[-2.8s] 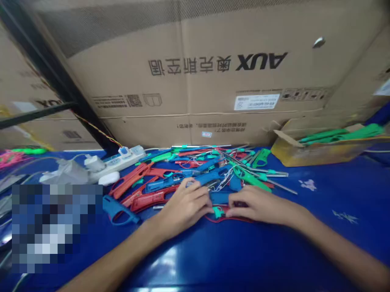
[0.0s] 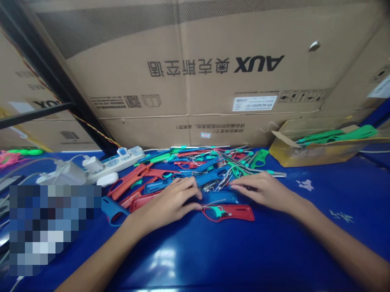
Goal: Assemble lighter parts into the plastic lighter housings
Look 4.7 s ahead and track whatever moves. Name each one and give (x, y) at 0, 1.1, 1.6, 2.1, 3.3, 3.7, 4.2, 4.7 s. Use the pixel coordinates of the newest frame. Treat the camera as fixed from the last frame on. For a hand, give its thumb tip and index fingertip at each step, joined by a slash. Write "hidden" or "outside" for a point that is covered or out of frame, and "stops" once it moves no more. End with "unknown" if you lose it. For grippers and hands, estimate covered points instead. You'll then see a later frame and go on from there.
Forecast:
small pale plastic valve lever: hidden hidden hidden (295, 173) (246, 174) hidden hidden hidden
left hand: (202, 208)/(202, 201) (208, 212)/(213, 191) (209, 216)/(215, 198) (210, 215)/(214, 195) (202, 191)/(204, 190) (201, 190)/(206, 187) stops
right hand: (235, 189)/(227, 187) (274, 163)/(279, 163) (294, 180)/(303, 184) (291, 174)/(298, 178) (248, 179)/(246, 180) (244, 180)/(238, 181) (239, 185)/(232, 185) (235, 189)/(229, 186)

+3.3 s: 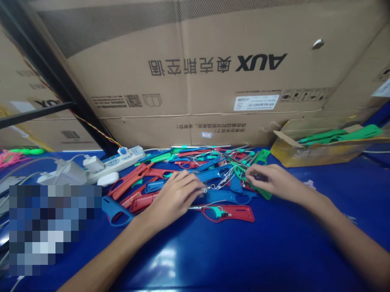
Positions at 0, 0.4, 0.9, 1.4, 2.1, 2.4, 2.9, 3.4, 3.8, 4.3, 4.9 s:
clear lighter fuel tank: (202, 190) (201, 188) (201, 187) (199, 186) (207, 200) (209, 203) (213, 207) (213, 209) (212, 197) (212, 199) (217, 207)
small pale plastic valve lever: (248, 174) hidden hidden hidden hidden (222, 201) (220, 206) (220, 209) (219, 205) (218, 200) (222, 207)
left hand: (203, 191)/(205, 190) (202, 190)/(207, 187) (201, 189)/(205, 187) (201, 189)/(206, 185) (211, 207)/(215, 199) (213, 211)/(216, 201) (217, 213)/(219, 206) (218, 213)/(219, 207) (214, 201)/(217, 192) (213, 207)/(217, 194) (219, 213)/(220, 204)
right hand: (249, 179)/(248, 180) (245, 180)/(240, 181) (241, 185)/(233, 185) (237, 189)/(230, 186) (232, 194)/(225, 194) (230, 199)/(225, 202) (225, 206)/(223, 209) (225, 211)/(221, 215) (222, 231)/(219, 242) (227, 207)/(221, 210) (228, 207)/(223, 209)

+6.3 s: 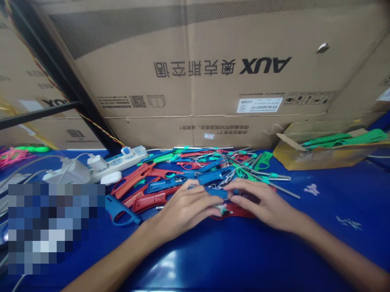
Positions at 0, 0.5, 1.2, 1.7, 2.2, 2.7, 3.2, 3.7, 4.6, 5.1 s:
red lighter housing half with green trigger: (232, 211) (232, 211) (232, 211) (230, 215) (227, 219) stops
metal nozzle tube with green collar: (162, 208) (162, 208) (162, 208) (157, 215) (154, 216) stops
clear lighter fuel tank: (219, 208) (225, 214) (247, 200) (237, 212) (234, 211) stops
left hand: (220, 213)/(225, 203) (218, 216)/(230, 210) (215, 204)/(217, 199) (216, 209)/(216, 207) (218, 213)/(219, 213) (219, 214)/(220, 214) (219, 213)/(220, 214) (219, 213)/(219, 214) (219, 216)/(220, 217) (219, 215)/(220, 217)
right hand: (233, 200)/(224, 193) (226, 219)/(215, 212) (244, 207)/(243, 206) (236, 223)/(236, 217) (229, 221)/(231, 216) (227, 222)/(230, 217) (228, 220)/(232, 216) (227, 221)/(231, 218) stops

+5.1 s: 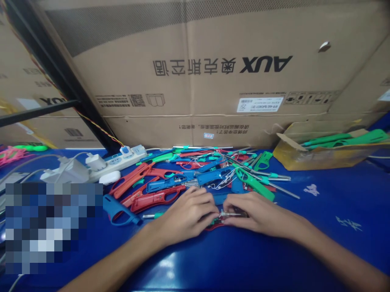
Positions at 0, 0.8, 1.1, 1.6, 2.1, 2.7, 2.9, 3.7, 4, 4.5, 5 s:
left hand: (218, 215)/(219, 217) (218, 215)/(218, 217) (218, 214)/(218, 216) (218, 211)/(218, 212) stops
right hand: (226, 223)/(229, 219) (225, 223)/(226, 220) (226, 224)/(226, 219) (227, 219)/(226, 216) (226, 220)/(226, 217) (225, 220)/(228, 217) (225, 219)/(227, 218) (226, 222)/(224, 220) (225, 219)/(224, 217) (227, 216)/(225, 212) (227, 219)/(224, 216)

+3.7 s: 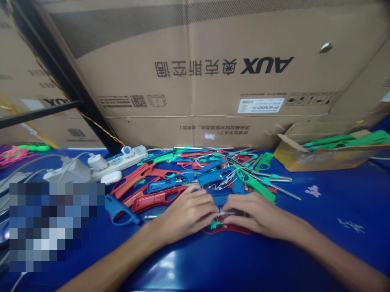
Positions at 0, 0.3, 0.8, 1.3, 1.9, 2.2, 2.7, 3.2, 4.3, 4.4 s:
red lighter housing half with green trigger: (228, 226) (227, 227) (228, 226) (228, 226) (228, 226) (226, 226) (225, 220) (225, 218) stops
metal nozzle tube with green collar: (154, 217) (153, 217) (155, 216) (157, 215) (155, 216) (195, 218) hidden hidden hidden hidden
left hand: (218, 215)/(219, 215) (218, 212)/(218, 213) (217, 209)/(218, 210) (217, 212)/(218, 213) (218, 214)/(218, 214) (210, 207)/(210, 204) (212, 236)/(216, 217) (214, 234)/(213, 215) (215, 231)/(213, 212) (215, 230)/(213, 211)
right hand: (227, 222)/(224, 220) (225, 219)/(225, 218) (227, 217)/(226, 212) (227, 220)/(224, 216) (227, 221)/(226, 217) (228, 222)/(226, 217) (231, 222)/(230, 216) (231, 219)/(231, 216) (232, 217)/(225, 214) (232, 218)/(221, 217)

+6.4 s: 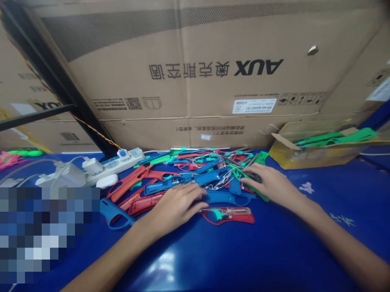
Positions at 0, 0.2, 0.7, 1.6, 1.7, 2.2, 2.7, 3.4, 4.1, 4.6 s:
metal nozzle tube with green collar: (202, 209) (182, 212) (182, 212) (182, 212) (182, 212) (182, 212) (182, 212) (182, 212) hidden hidden
red lighter housing cover: (147, 202) (147, 202) (147, 202) (166, 199) (167, 198) (173, 195) (172, 186) (214, 189) (229, 213) (227, 212)
left hand: (208, 205)/(207, 198) (197, 186)/(197, 187) (203, 195)/(202, 197) (182, 181)/(179, 179) (186, 192)/(178, 186) (184, 205)/(180, 196) (188, 184)/(185, 185) (191, 176)/(196, 169) (206, 218)/(204, 210) (205, 217)/(202, 211)
right hand: (242, 179)/(242, 173) (241, 179)/(241, 173) (235, 194)/(231, 186) (238, 184)/(235, 183) (238, 184)/(234, 184) (237, 185)/(234, 186) (237, 185)/(232, 185) (228, 204)/(219, 182) (241, 220)/(242, 209) (237, 223)/(240, 210)

